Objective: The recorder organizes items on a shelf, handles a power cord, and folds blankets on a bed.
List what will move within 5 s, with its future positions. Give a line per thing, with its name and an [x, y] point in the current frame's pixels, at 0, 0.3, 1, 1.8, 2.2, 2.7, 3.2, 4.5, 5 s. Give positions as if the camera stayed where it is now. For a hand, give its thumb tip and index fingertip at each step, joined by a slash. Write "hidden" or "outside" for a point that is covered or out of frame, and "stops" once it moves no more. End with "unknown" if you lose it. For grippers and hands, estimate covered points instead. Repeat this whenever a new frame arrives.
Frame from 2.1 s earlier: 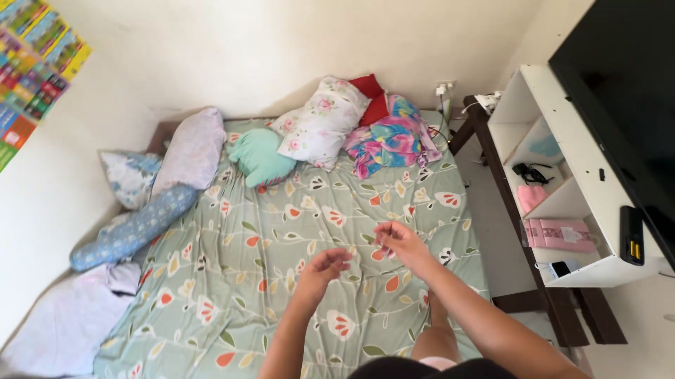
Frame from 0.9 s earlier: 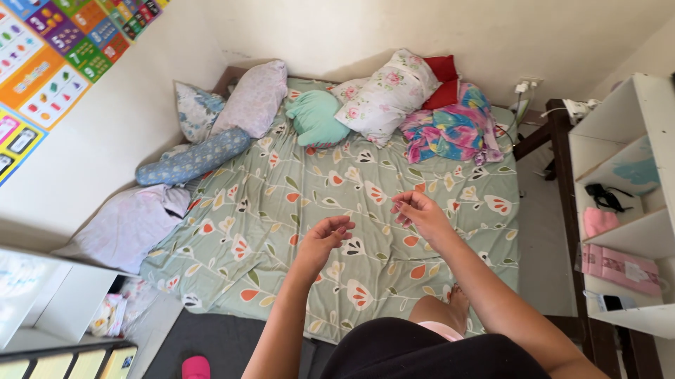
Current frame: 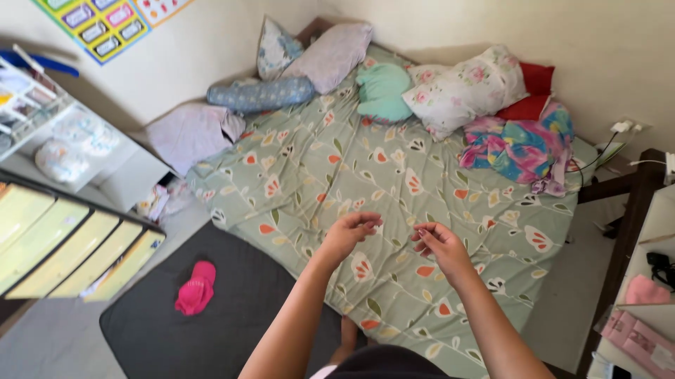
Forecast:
left hand: [371, 230]/[378, 218] [348, 236]/[356, 224] [171, 215]/[185, 211] [114, 133]/[127, 133] [120, 105]/[134, 108] [153, 73]/[166, 75] [148, 66]/[161, 68] [166, 71]/[179, 78] [207, 91]/[217, 99]
right hand: [423, 231]/[416, 229] [403, 231]/[396, 228] [206, 197]/[204, 196] [150, 109]/[147, 111] [154, 84]/[153, 87] [185, 67]/[185, 68] [178, 62]/[178, 62] [189, 81]/[192, 80] [228, 111]/[235, 111]

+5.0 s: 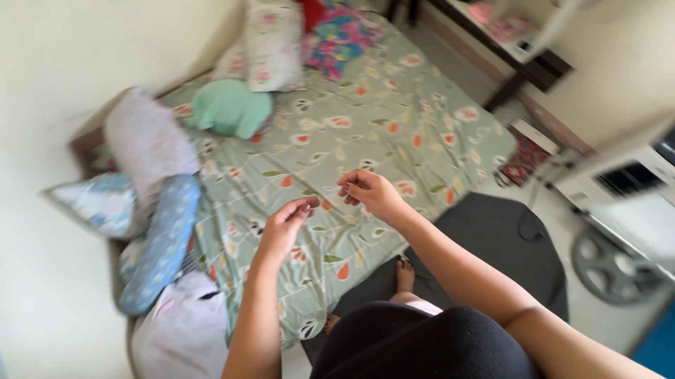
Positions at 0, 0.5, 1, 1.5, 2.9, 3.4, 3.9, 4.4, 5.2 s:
red patterned paper bag: [525, 155] [525, 155] [525, 155] [525, 155] [525, 155] [535, 126] [567, 101] [619, 121] [672, 255]
left hand: [307, 207]/[316, 202] [472, 139]/[476, 140] [592, 117]/[594, 125] [583, 102]/[586, 107] [517, 144]/[516, 146] [531, 138]/[528, 141] [578, 105]/[574, 108] [628, 81]/[635, 91] outside
right hand: [347, 187]/[341, 185] [514, 136]/[506, 133] [647, 141]/[636, 140] [643, 109]/[635, 110] [521, 165]/[517, 173] [544, 140]/[545, 142] [593, 105]/[594, 109] outside outside

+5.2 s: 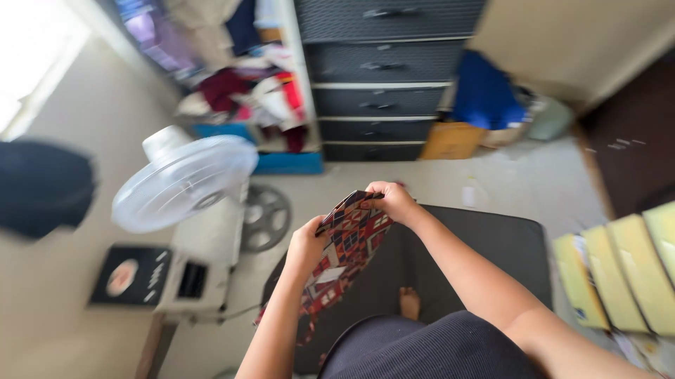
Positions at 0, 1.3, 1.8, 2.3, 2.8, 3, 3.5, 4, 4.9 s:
red patterned paper bag: [340, 253] [540, 128] [599, 76] [587, 1] [512, 0] [504, 14] [486, 38] [482, 34] [492, 31]
left hand: [327, 233]/[329, 217] [536, 80]/[536, 75] [590, 24]/[595, 20] outside outside outside [528, 17]/[529, 15] [522, 12]/[523, 10] [493, 18]/[495, 21]
right hand: [361, 206]/[366, 203] [628, 142]/[634, 141] outside [634, 3]/outside outside [568, 9]/outside [542, 42]/[542, 40] [532, 39]/[533, 34] [521, 33]/[522, 30]

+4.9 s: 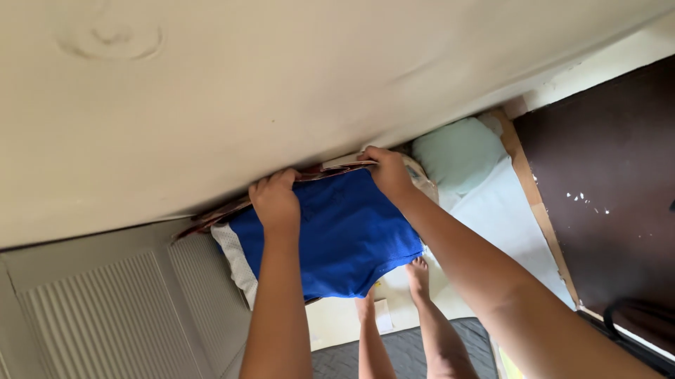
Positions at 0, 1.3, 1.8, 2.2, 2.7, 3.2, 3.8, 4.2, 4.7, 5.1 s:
red patterned paper bag: [304, 175] [286, 190] [286, 190] [286, 190] hidden hidden hidden hidden hidden hidden
left hand: [286, 179]/[296, 177] outside outside outside outside outside outside outside outside outside
right hand: [365, 165]/[362, 160] outside outside outside outside outside outside outside outside outside

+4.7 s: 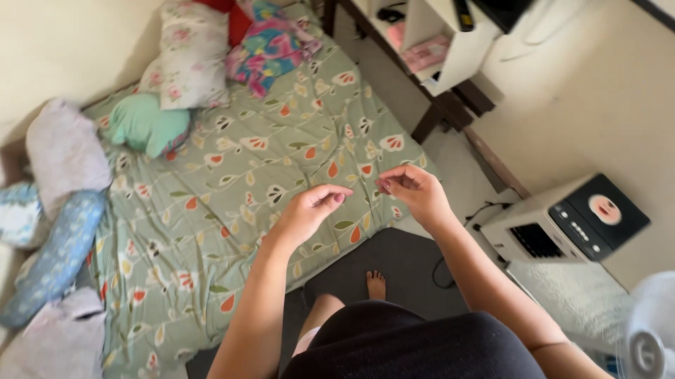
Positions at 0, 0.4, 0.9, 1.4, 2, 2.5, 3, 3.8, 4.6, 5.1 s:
pink and blue tie-dye blanket: [264, 47] [264, 47] [264, 47] [264, 47] [264, 47] [264, 47] [264, 47] [268, 43] outside outside
left hand: [340, 198]/[349, 194] [281, 170]/[290, 169] [233, 105]/[247, 108] [227, 19]/[240, 27] outside [251, 39]/[253, 50] [263, 51]/[265, 61] [269, 66]/[270, 66] [228, 11]/[229, 14] [202, 7]/[200, 6]
right hand: [388, 184]/[383, 178] [327, 144]/[320, 140] [279, 97]/[273, 93] [264, 20]/[261, 18] outside [267, 10]/[270, 4] [269, 38]/[273, 34] [281, 53]/[277, 46] [242, 7]/[234, 6] [226, 0]/[221, 2]

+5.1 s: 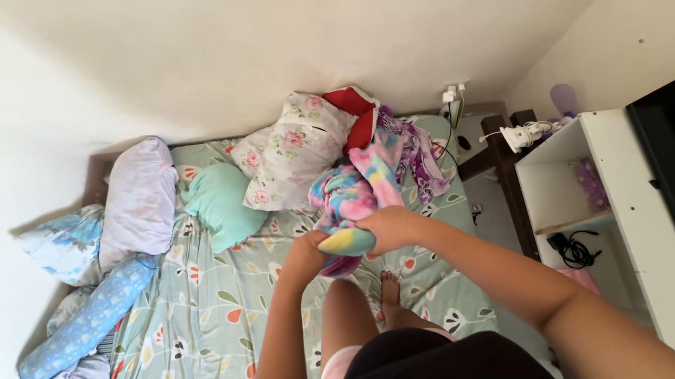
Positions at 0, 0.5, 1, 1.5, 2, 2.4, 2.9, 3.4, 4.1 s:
pink and blue tie-dye blanket: [353, 205] [303, 294] outside outside outside outside outside outside outside
left hand: [333, 249]/[332, 242] outside outside outside outside outside outside outside outside
right hand: [372, 258]/[362, 242] [347, 283]/[344, 275] outside outside outside outside outside outside outside

